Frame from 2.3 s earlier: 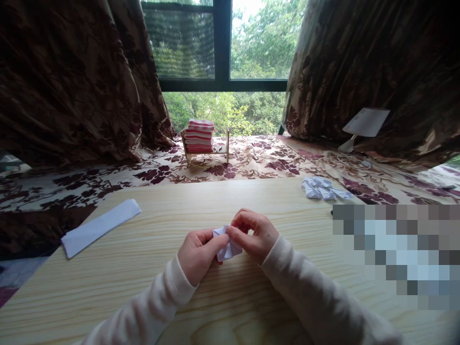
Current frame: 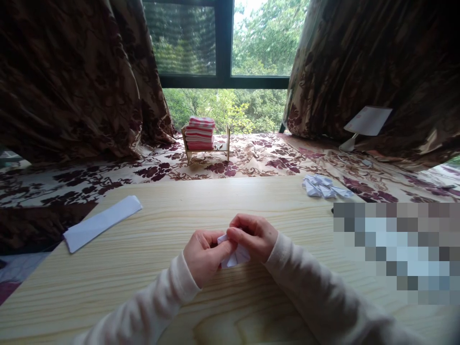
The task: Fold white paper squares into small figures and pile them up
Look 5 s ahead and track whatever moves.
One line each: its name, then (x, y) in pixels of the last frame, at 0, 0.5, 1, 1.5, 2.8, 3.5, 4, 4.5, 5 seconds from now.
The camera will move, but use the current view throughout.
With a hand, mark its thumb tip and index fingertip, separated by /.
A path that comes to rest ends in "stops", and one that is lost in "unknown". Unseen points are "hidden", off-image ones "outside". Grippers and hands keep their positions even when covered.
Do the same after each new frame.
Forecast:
folded white paper figure: (234, 252) (238, 258) (234, 245) (229, 238) (222, 242) outside outside outside outside
left hand: (242, 243)/(235, 258) (245, 249)/(242, 265) (237, 240)/(234, 258) (228, 229)/(225, 250) (216, 254)/(216, 224) outside/(218, 337) outside outside outside
right hand: (227, 234)/(233, 239) (227, 238)/(235, 248) (233, 221)/(241, 238) (231, 221)/(234, 235) (239, 242)/(233, 242) outside outside outside outside

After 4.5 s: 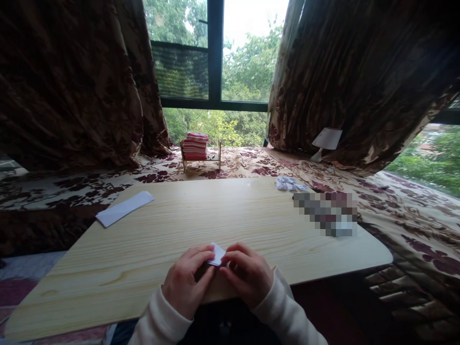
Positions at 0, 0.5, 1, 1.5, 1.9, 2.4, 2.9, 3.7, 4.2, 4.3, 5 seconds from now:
folded white paper figure: (217, 255) (216, 259) (215, 255) (216, 258) (214, 267) (213, 270) (211, 262) stops
left hand: (211, 263)/(217, 257) (210, 271)/(218, 258) (209, 268)/(220, 262) (213, 255)/(219, 255) (215, 255)/(221, 254) (223, 264)/(222, 269) (220, 260)/(221, 266) (223, 268)/(223, 276) (222, 268)/(220, 278) (220, 267)/(219, 277) (218, 266)/(221, 271)
right hand: (224, 270)/(221, 264) (222, 272)/(216, 267) (219, 267)/(215, 268) (221, 249)/(219, 254) (221, 255)/(219, 256) (226, 262)/(223, 261) (224, 261)/(223, 260) (225, 262)/(228, 268) (222, 261)/(228, 273) (223, 261)/(225, 271) (223, 257)/(225, 268)

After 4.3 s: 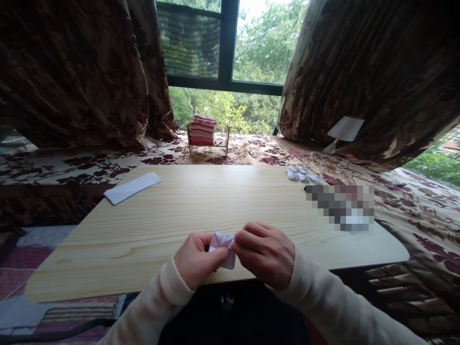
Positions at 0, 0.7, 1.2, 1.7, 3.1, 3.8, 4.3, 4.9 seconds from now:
folded white paper figure: (224, 248) (222, 247) (221, 246) (219, 246) (217, 239) (217, 245) (216, 247) (215, 249)
left hand: (231, 251)/(229, 260) (228, 250)/(231, 255) (229, 250)/(231, 254) (230, 242)/(229, 249) (223, 233)/(225, 242) (227, 241)/(230, 245) (220, 243)/(226, 251) (223, 244)/(225, 255)
right hand: (235, 246)/(236, 256) (235, 242)/(235, 253) (234, 243)/(240, 258) (233, 249)/(230, 252) (238, 235)/(233, 230) (232, 241)/(227, 245) (229, 236)/(226, 242) (228, 238)/(228, 244)

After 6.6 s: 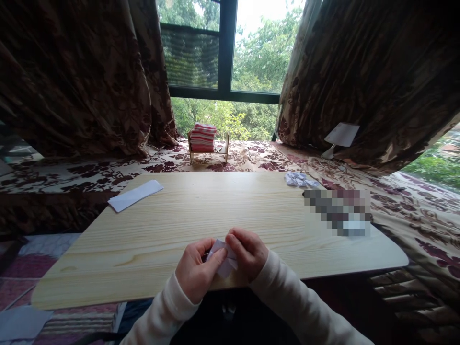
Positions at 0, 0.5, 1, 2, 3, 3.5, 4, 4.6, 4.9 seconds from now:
folded white paper figure: (224, 257) (226, 261) (217, 235) (218, 232) (215, 236) (216, 237) (218, 240) stops
left hand: (230, 249)/(227, 261) (234, 254)/(228, 265) (220, 232)/(218, 230) (222, 229)/(220, 239) (221, 231)/(220, 247) (225, 235)/(224, 235) (230, 238)/(228, 242) (230, 243)/(227, 250) (228, 243)/(226, 251)
right hand: (227, 237)/(234, 252) (227, 248)/(230, 254) (230, 232)/(234, 248) (233, 242)/(232, 222) (232, 245)/(225, 234) (232, 243)/(225, 234) (233, 241)/(227, 240) (232, 240)/(232, 247) (231, 239)/(234, 248)

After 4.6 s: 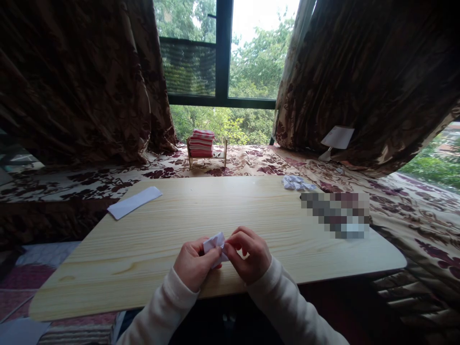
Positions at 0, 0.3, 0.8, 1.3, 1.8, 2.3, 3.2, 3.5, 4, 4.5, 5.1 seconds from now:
folded white paper figure: (216, 246) (216, 247) (216, 247) (214, 245) (216, 247) (221, 254) (219, 249) (219, 250) (218, 248) (215, 246) (216, 245)

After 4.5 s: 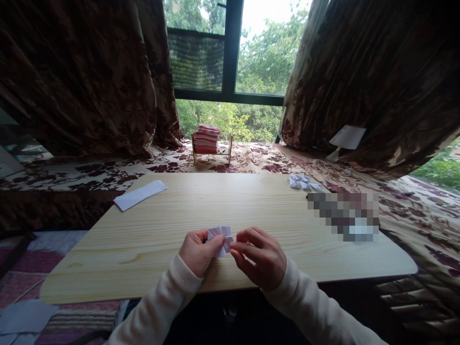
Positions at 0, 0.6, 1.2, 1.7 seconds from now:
left hand: (230, 236)/(229, 243) (228, 238)/(229, 243) (226, 233)/(229, 237) (224, 236)/(216, 246)
right hand: (236, 247)/(230, 249) (229, 237)/(233, 244) (230, 234)/(232, 241) (226, 240)/(232, 250)

